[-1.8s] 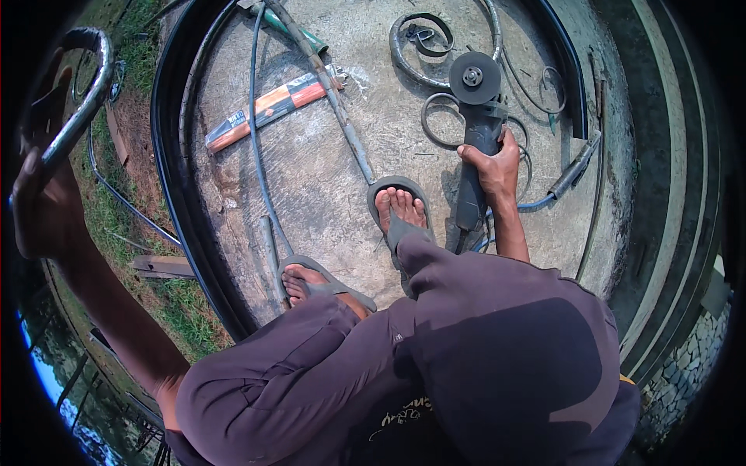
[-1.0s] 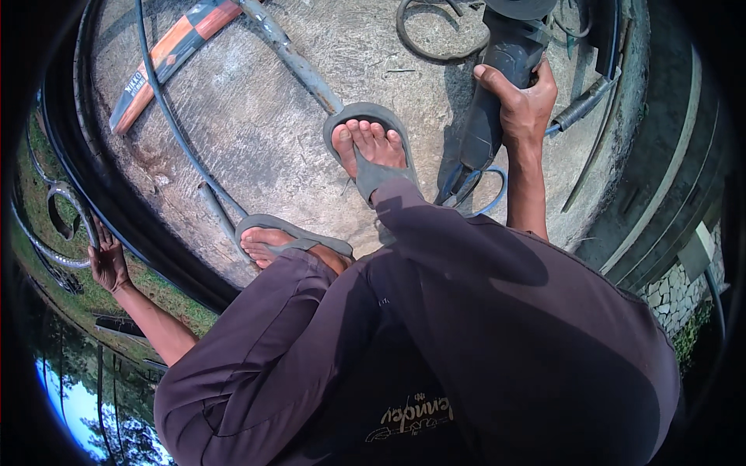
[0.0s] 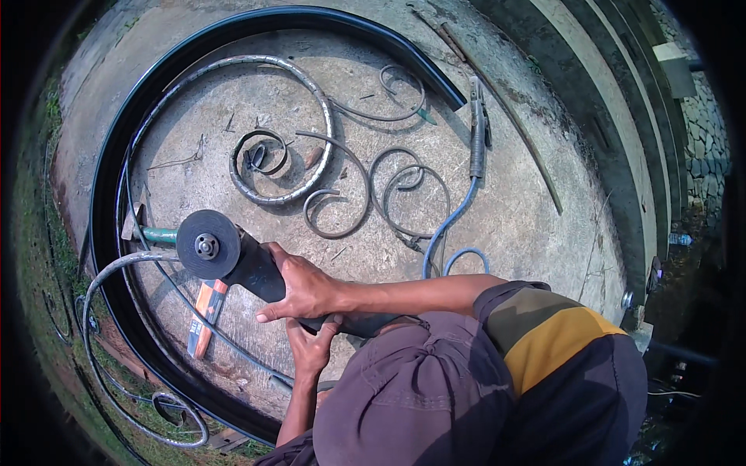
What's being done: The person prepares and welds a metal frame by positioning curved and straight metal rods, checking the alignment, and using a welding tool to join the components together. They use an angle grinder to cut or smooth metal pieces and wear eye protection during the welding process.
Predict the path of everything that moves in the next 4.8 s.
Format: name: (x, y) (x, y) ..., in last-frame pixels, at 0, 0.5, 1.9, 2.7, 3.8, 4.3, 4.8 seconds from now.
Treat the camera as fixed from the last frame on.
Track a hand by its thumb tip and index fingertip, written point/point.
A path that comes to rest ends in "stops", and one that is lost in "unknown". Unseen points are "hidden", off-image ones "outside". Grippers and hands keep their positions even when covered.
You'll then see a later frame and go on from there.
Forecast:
angle grinder: (251, 266) (453, 167) (510, 199) (503, 204) stops
curved metal pipe with scroll end: (93, 289) (93, 289) (122, 391) (83, 319) (190, 367) (209, 371) (220, 365)
welding electrode holder: (477, 130) (477, 130) (477, 130) (477, 130) (469, 128) (342, 242) (347, 243)
left hand: (338, 316)/(311, 302) (238, 293)/(217, 274) unknown
right hand: (264, 311)/(264, 252) (435, 180)/(450, 167) (480, 183)/(489, 168) (452, 189)/(460, 171) (464, 174)/(467, 165) (406, 265)/(389, 231) (410, 266)/(394, 232)

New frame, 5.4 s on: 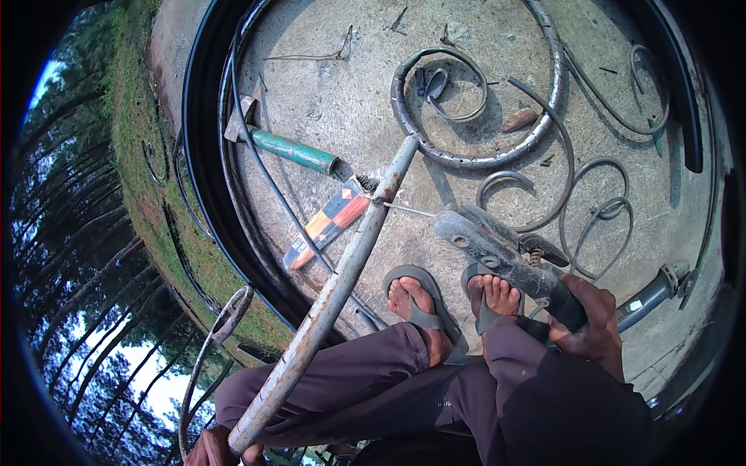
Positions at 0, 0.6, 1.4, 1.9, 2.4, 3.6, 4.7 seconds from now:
curved metal pipe with scroll end: (312, 332) (305, 333) (300, 332) (299, 332) (299, 329) (291, 330) (283, 326)
welding electrode holder: (511, 263) (513, 256) (540, 224) (541, 216) (538, 205) (504, 259) (503, 261)
left hand: (256, 442)/(232, 432) (253, 441)/(231, 433) (249, 438)/(220, 421) (246, 437)/(215, 414) (240, 434)/(210, 413) (239, 432)/(214, 419) (234, 429)/(210, 416)
right hand: (555, 318)/(566, 278) (562, 308)/(570, 278) (580, 293)/(591, 245) (581, 285)/(587, 230) (584, 279)/(587, 218) (552, 315)/(559, 269) (555, 313)/(558, 272)

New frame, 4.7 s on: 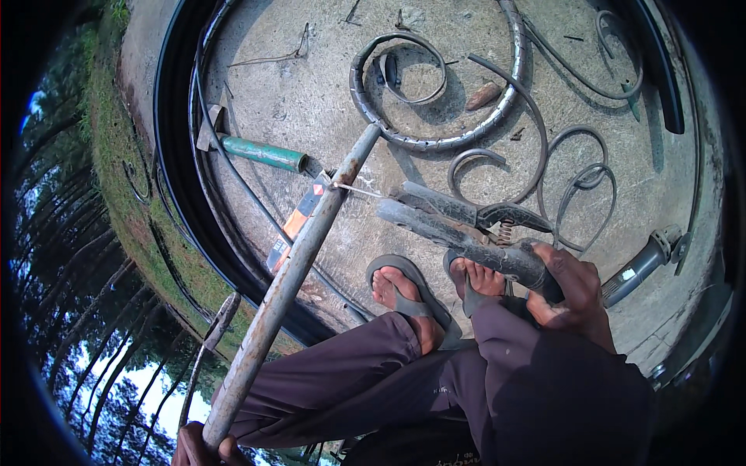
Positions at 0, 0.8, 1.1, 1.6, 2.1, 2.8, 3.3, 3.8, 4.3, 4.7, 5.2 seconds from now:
curved metal pipe with scroll end: (263, 329) (263, 329) (263, 328) (263, 327) (264, 326) (261, 326) (260, 325) (259, 325) (257, 327) (233, 337) (184, 343)
welding electrode holder: (478, 241) (477, 243) (472, 241) (469, 239) (469, 244) (468, 242) (467, 244) (469, 243) (468, 242) (553, 152) (570, 161)
left hand: (226, 434)/(205, 424) (228, 435)/(207, 430) (227, 435)/(207, 428) (226, 435)/(210, 432) (224, 433)/(207, 428) (226, 433)/(211, 433) (224, 435)/(207, 428) (222, 434)/(211, 434) (221, 436)/(210, 436) (204, 414)/(189, 418) (176, 391)/(158, 405)
right hand: (541, 289)/(539, 247) (529, 281)/(531, 241) (517, 290)/(522, 248) (521, 284)/(524, 246) (522, 285)/(525, 250) (523, 283)/(531, 247) (523, 284)/(537, 248) (522, 282)/(528, 249) (523, 280)/(538, 245) (541, 216)/(544, 190) (561, 209)/(567, 195)

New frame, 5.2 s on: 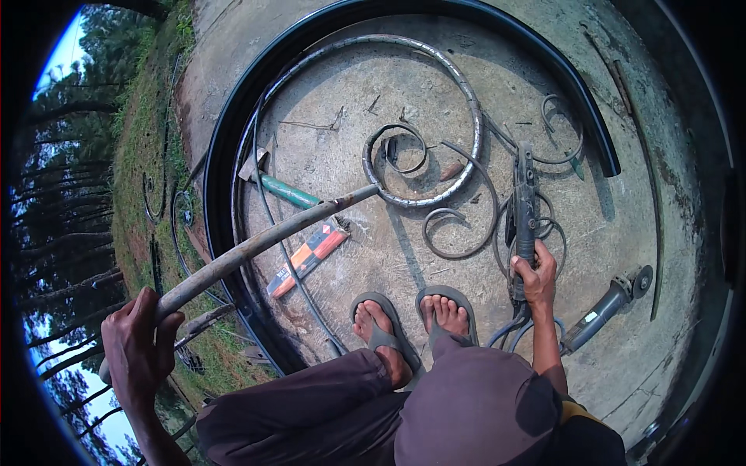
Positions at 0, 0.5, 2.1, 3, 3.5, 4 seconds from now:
curved metal pipe with scroll end: (204, 280) (56, 288) (200, 336) hidden hidden (154, 249)
welding electrode holder: (525, 221) (521, 191) (533, 212) stops
left hand: (176, 313)/(150, 320) (64, 382)/(59, 354) (216, 189)/(217, 182) unknown
right hand: (515, 258)/(522, 249) (481, 221)/(494, 195) (133, 345)/(127, 228) (432, 209)/(438, 178) (496, 242)/(504, 219) (477, 256)/(483, 232)

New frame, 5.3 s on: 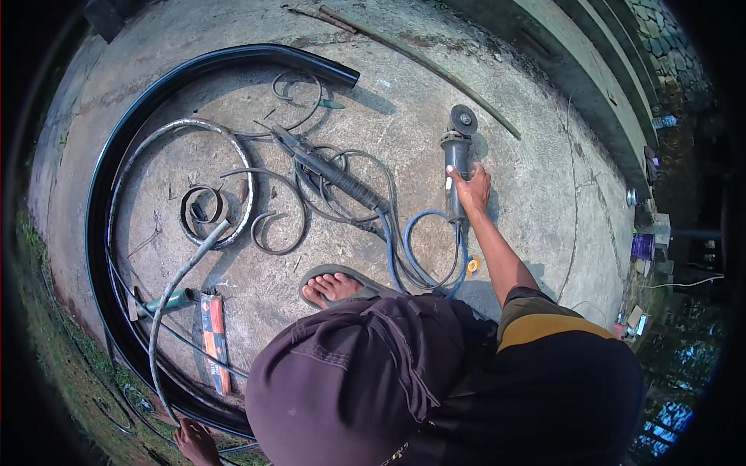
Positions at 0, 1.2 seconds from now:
angle grinder: (457, 165) (195, 309)
curved metal pipe with scroll end: (155, 344) (157, 429)
left hand: (190, 423)/(189, 425) (289, 323)/(282, 298)
right hand: (448, 169)/(477, 166) (213, 251)/(208, 284)

